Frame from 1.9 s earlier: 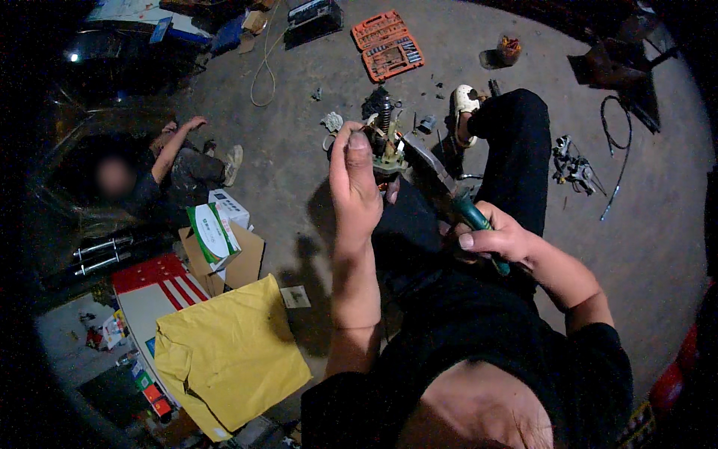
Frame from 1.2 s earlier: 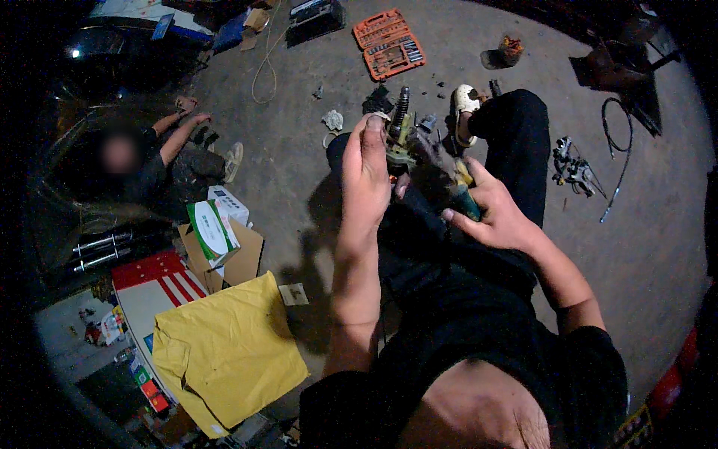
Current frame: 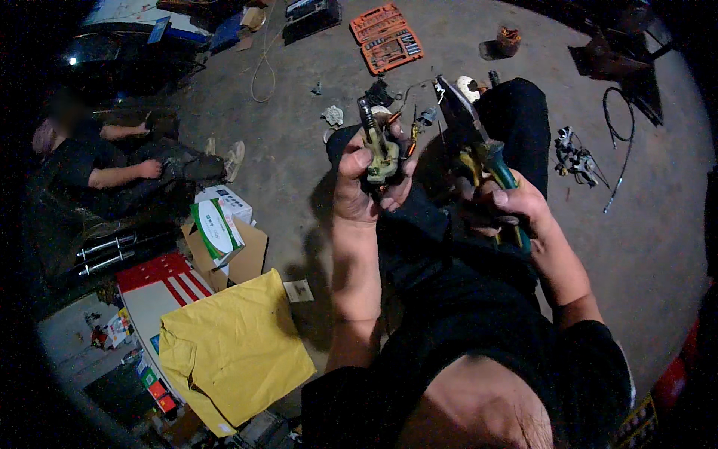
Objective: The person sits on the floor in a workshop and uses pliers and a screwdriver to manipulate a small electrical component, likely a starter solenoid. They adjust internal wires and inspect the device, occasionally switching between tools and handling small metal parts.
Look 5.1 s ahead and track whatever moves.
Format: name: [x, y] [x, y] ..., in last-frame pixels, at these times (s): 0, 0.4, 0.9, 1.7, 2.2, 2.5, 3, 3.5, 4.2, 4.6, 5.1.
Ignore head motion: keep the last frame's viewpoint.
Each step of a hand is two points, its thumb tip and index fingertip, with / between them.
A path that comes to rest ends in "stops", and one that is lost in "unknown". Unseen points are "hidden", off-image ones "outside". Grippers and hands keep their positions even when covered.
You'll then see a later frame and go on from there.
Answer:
small motor armature with worm shaft and plastic brush holder: [383, 157] [369, 131] [330, 145] [395, 173] [413, 171] [406, 174] [400, 167] [396, 166] [398, 166] [403, 165] [408, 166]
pliers with green and yellow handles: [480, 146] [484, 141] [475, 165] [455, 126] [489, 125] [485, 117] [481, 109] [477, 106] [506, 108] [483, 117] [493, 115]
left hand: [357, 152]/[398, 128] [321, 127]/[375, 106] [291, 138]/[339, 118] [387, 159]/[383, 138] [381, 157]/[403, 147] [371, 151]/[407, 144] [363, 139]/[424, 154] [392, 162]/[412, 146] [349, 164]/[402, 134] [431, 190]/[388, 130] [441, 195]/[386, 135]
right hand: [491, 194]/[469, 191] [486, 192]/[481, 191] [473, 227]/[473, 219] [436, 182]/[442, 158] [461, 187]/[461, 165] [454, 192]/[465, 184] [448, 175]/[453, 162] [450, 168]/[451, 161] [451, 174]/[459, 142] [432, 189]/[446, 149] [458, 188]/[459, 167]

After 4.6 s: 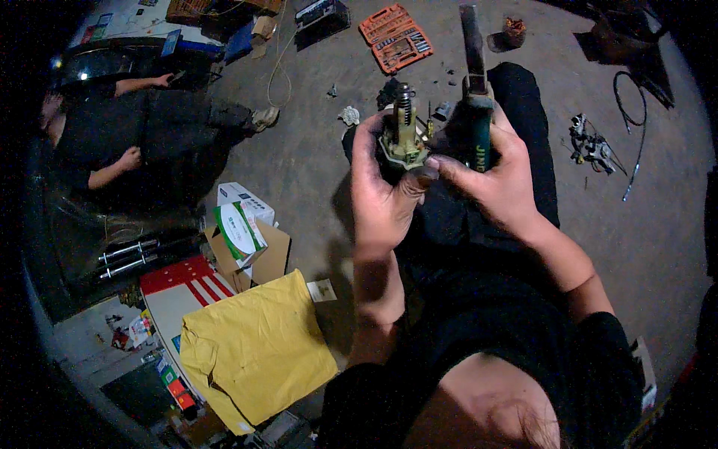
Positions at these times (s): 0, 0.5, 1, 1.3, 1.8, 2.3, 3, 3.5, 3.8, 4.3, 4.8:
small motor armature with worm shaft and plastic brush holder: [404, 146] [409, 146] [408, 147] [374, 154] [373, 169] [373, 168] [317, 165] [375, 160] [387, 169] [397, 167] [390, 162]
pliers with green and yellow handles: [478, 94] [487, 92] [480, 96] [485, 112] [467, 184] [468, 181] [504, 169] [501, 198] [493, 206] [494, 194] [496, 185]
left hand: [431, 165]/[389, 116] [442, 172]/[387, 119] [439, 167]/[382, 122] [414, 166]/[349, 128] [400, 187]/[364, 131] [406, 188]/[365, 134] [353, 173]/[291, 136] [416, 182]/[358, 122] [430, 192]/[395, 140] [439, 194]/[405, 135] [408, 180]/[401, 135]
right hand: [435, 168]/[446, 129] [460, 165]/[460, 146] [456, 167]/[457, 152] [471, 167]/[476, 139] [490, 235]/[489, 208] [495, 227]/[486, 196] [517, 219]/[506, 187] [506, 246]/[489, 239] [495, 237]/[481, 210] [499, 225]/[495, 193] [508, 227]/[483, 197]

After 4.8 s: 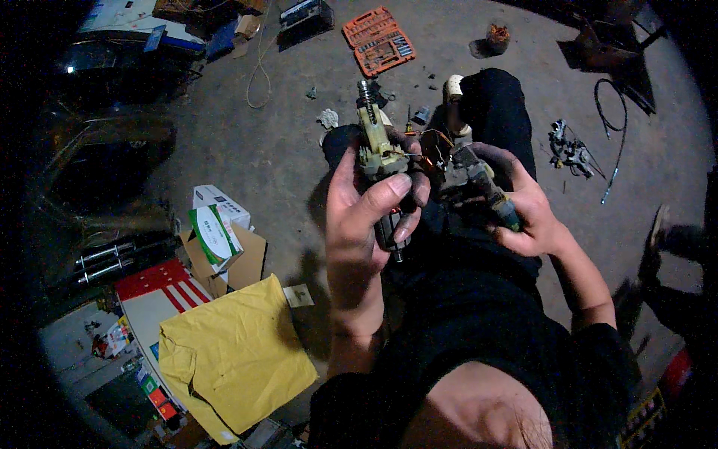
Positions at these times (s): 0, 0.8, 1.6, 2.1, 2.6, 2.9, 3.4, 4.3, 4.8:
small motor armature with worm shaft and plastic brush holder: [383, 162] [381, 164] [382, 167] [384, 179] [385, 175] [397, 178] [400, 162] [388, 153] [408, 152]
pliers with green and yellow handles: [485, 187] [473, 185] [478, 126] [467, 114] [486, 123] [472, 106] [471, 92] [493, 110] [209, 376]
left hand: [402, 180]/[393, 134] [391, 185]/[390, 134] [366, 179]/[388, 139] [378, 189]/[390, 149] [386, 187]/[378, 149] [374, 169]/[408, 154] [372, 149]/[406, 151] [414, 165]/[347, 127] [431, 165]/[371, 133]
right hand: [495, 229]/[471, 199] [496, 224]/[490, 190] [432, 197]/[440, 155] [424, 177]/[429, 161] [428, 183]/[434, 167] [426, 173]/[433, 160] [430, 149]/[436, 143] [459, 188]/[463, 157] [360, 355]/[320, 269]

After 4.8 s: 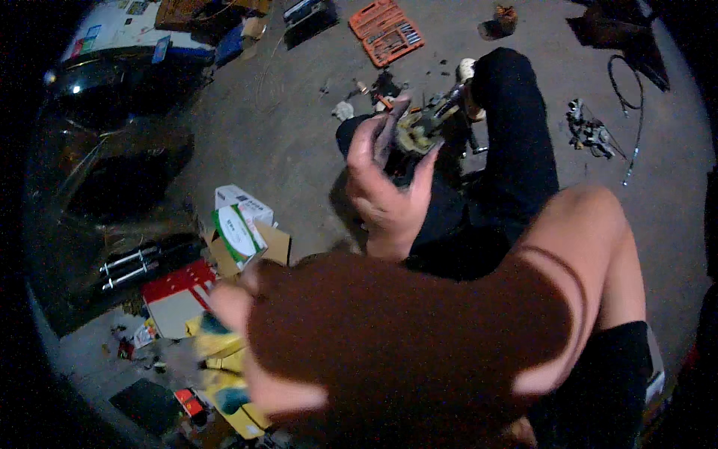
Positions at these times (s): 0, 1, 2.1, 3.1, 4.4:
small motor armature with worm shaft and plastic brush holder: [417, 132] [323, 162] [357, 148] [365, 158] [412, 139]
pliers with green and yellow handles: [213, 361] [285, 272] hidden [446, 70] [476, 69]
left hand: [443, 145]/[376, 115] [288, 130]/[369, 99] [297, 162]/[378, 147] [310, 149]/[394, 142] [410, 157]/[400, 125]
right hand: [369, 343]/[325, 253] [417, 306]/[371, 259] [433, 156]/[432, 115] [424, 119]/[434, 131] [442, 115]/[443, 111]

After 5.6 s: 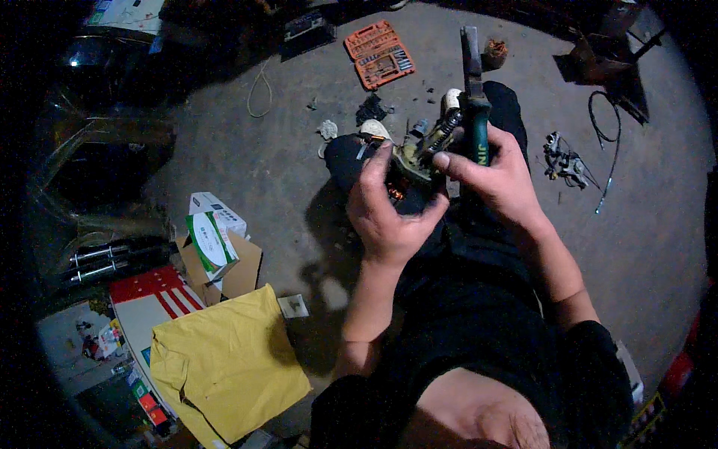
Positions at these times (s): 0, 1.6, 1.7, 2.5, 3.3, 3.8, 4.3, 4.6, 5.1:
small motor armature with worm shaft and plastic brush holder: [415, 162] [443, 155] [445, 156] [415, 165] [392, 151] [374, 93] [358, 159] [365, 165] [370, 166]
pliers with green and yellow handles: [477, 101] [498, 98] [498, 100] [496, 98] [190, 286] [165, 381] [476, 160] [484, 154] [472, 141]
left hand: [436, 187]/[386, 145] [453, 186]/[426, 135] [454, 187]/[429, 135] [436, 188]/[388, 135] [391, 170]/[406, 152] [368, 139]/[402, 149] [313, 161]/[381, 145] [320, 165]/[396, 149] [326, 166]/[395, 158]
right hand: [438, 163]/[445, 143] [463, 156]/[464, 138] [463, 156]/[464, 140] [471, 146]/[464, 131] [214, 382]/[209, 348] [256, 416]/[258, 372] [473, 216]/[469, 194] [460, 204]/[458, 174] [431, 185]/[436, 162]

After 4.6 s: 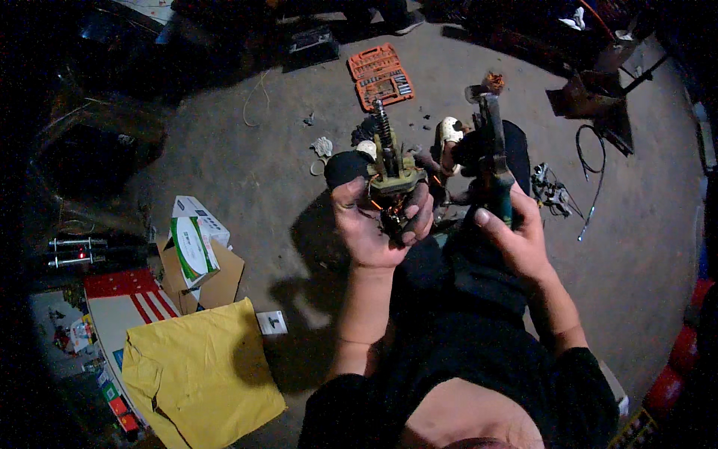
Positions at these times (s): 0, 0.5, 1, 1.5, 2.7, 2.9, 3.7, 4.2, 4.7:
small motor armature with worm shaft and plastic brush holder: [394, 178] [396, 180] [383, 178] [389, 173] [379, 178] [365, 180] [378, 180] [369, 178] [383, 183]
pliers with green and yellow handles: [498, 177] [491, 165] [485, 180] [476, 163] [462, 199] [465, 191] [444, 208] stops
left hand: [349, 174]/[423, 166] [353, 175]/[420, 175] [336, 166]/[386, 162] [359, 163]/[399, 179] [348, 176]/[362, 162] [342, 187]/[344, 159] [372, 182]/[363, 161] [354, 178]/[352, 157] [380, 179]/[374, 165]
right hand: [475, 222]/[473, 194] [453, 202]/[456, 182] [451, 232]/[446, 209] [449, 210]/[454, 215] [460, 242]/[456, 207] [462, 238]/[456, 206] [450, 246]/[460, 225] [455, 248]/[462, 225] [452, 248]/[463, 230]

